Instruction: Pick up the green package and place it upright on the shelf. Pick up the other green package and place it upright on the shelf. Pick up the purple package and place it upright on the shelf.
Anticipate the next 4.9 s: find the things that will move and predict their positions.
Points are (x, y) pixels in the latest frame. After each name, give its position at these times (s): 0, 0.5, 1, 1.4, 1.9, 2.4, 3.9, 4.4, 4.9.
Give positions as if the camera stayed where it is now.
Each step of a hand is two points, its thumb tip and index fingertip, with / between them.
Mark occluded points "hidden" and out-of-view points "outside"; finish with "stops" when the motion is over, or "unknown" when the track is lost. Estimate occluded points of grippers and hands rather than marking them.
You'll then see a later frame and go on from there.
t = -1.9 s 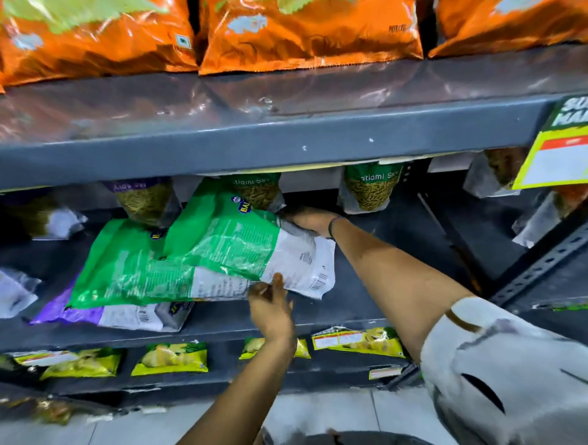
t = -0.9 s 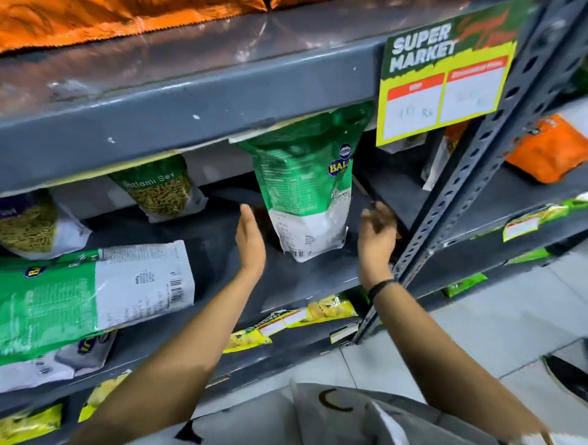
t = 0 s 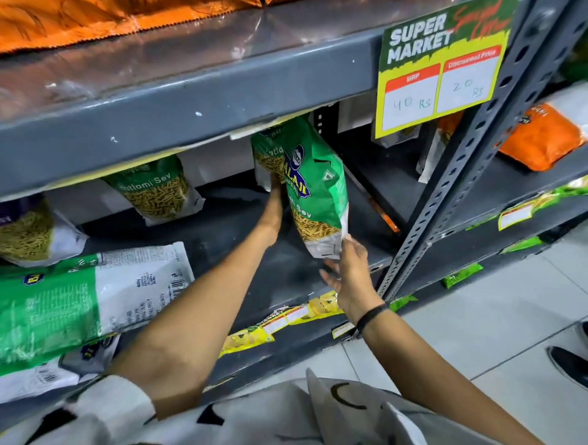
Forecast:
green Balaji Ratlami Sev packet: (317, 188) (315, 181) (140, 292) stops
green Balaji Ratlami Sev packet: (83, 301) (83, 301) (83, 301) (95, 295) (159, 230) (149, 230) (144, 236) stops
purple Balaji Aloo Sev packet: (51, 374) (51, 374) (51, 374) (51, 374) (51, 374) (51, 374) (51, 374) (21, 351) outside
left hand: (282, 166)/(297, 179) (275, 213)/(288, 218) (193, 313)/(191, 313) (119, 312)/(130, 311) (109, 259)/(129, 266) (72, 265)/(126, 247) outside/(9, 349) outside outside
right hand: (347, 239)/(341, 239) (358, 196)/(354, 195) (176, 220)/(178, 220) (89, 257)/(108, 266) (196, 234)/(195, 232) (184, 291)/(190, 282) (85, 277)/(78, 270) (30, 306)/(59, 306) outside/(5, 274)

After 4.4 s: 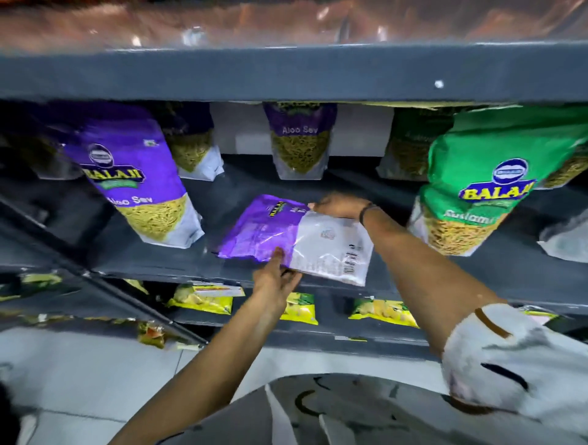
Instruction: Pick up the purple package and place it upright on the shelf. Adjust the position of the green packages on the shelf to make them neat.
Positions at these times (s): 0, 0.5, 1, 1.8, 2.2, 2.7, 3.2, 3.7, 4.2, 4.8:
purple Balaji Aloo Sev packet: (296, 239) (292, 171) (294, 174) (294, 186) (296, 176) (298, 177) stops
purple Balaji Aloo Sev packet: (124, 176) (124, 176) (124, 176) (124, 176) (124, 176) (124, 176) (148, 176) (150, 173) (141, 189) (141, 189)
left hand: (282, 250)/(287, 255) (249, 157)/(261, 168) (226, 178)/(262, 178) (256, 172)/(287, 182) (252, 212)/(282, 214) (221, 247)/(223, 244) (159, 248)/(135, 218) (140, 241)/(136, 220) (172, 263)/(167, 246) (255, 221)/(267, 221)
right hand: (309, 207)/(316, 216) (330, 185)/(336, 175) (322, 243)/(328, 235) (310, 248)/(309, 246) (338, 207)/(328, 210) (286, 235)/(283, 230) (168, 243)/(200, 223) (154, 236)/(189, 219) (271, 237)/(299, 236) (293, 235)/(325, 210)

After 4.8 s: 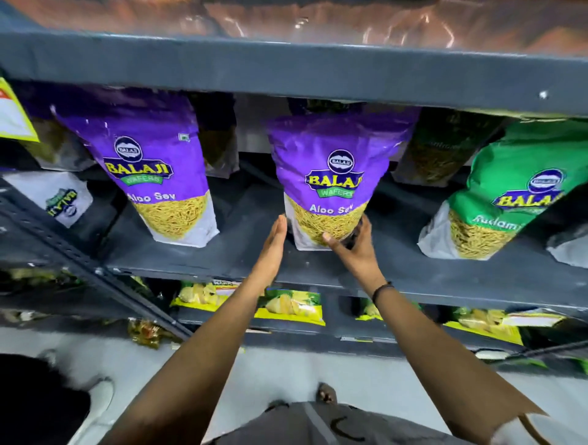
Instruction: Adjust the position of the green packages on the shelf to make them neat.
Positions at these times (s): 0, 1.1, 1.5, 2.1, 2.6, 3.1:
green Balaji Ratlami Sev packet: (571, 240) (571, 240) (571, 240) (571, 240) (571, 240) outside
green Balaji Ratlami Sev packet: (510, 195) (510, 195) (518, 199) (541, 216) stops
purple Balaji Aloo Sev packet: (333, 181) (308, 190) stops
left hand: (280, 221)/(284, 221) (414, 240)/(406, 226) (421, 227)/(426, 225) (444, 252)/(424, 242) outside/(583, 220) outside
right hand: (321, 236)/(349, 212) (535, 238)/(518, 233) (569, 249)/(521, 227) (587, 265)/(542, 243) outside outside

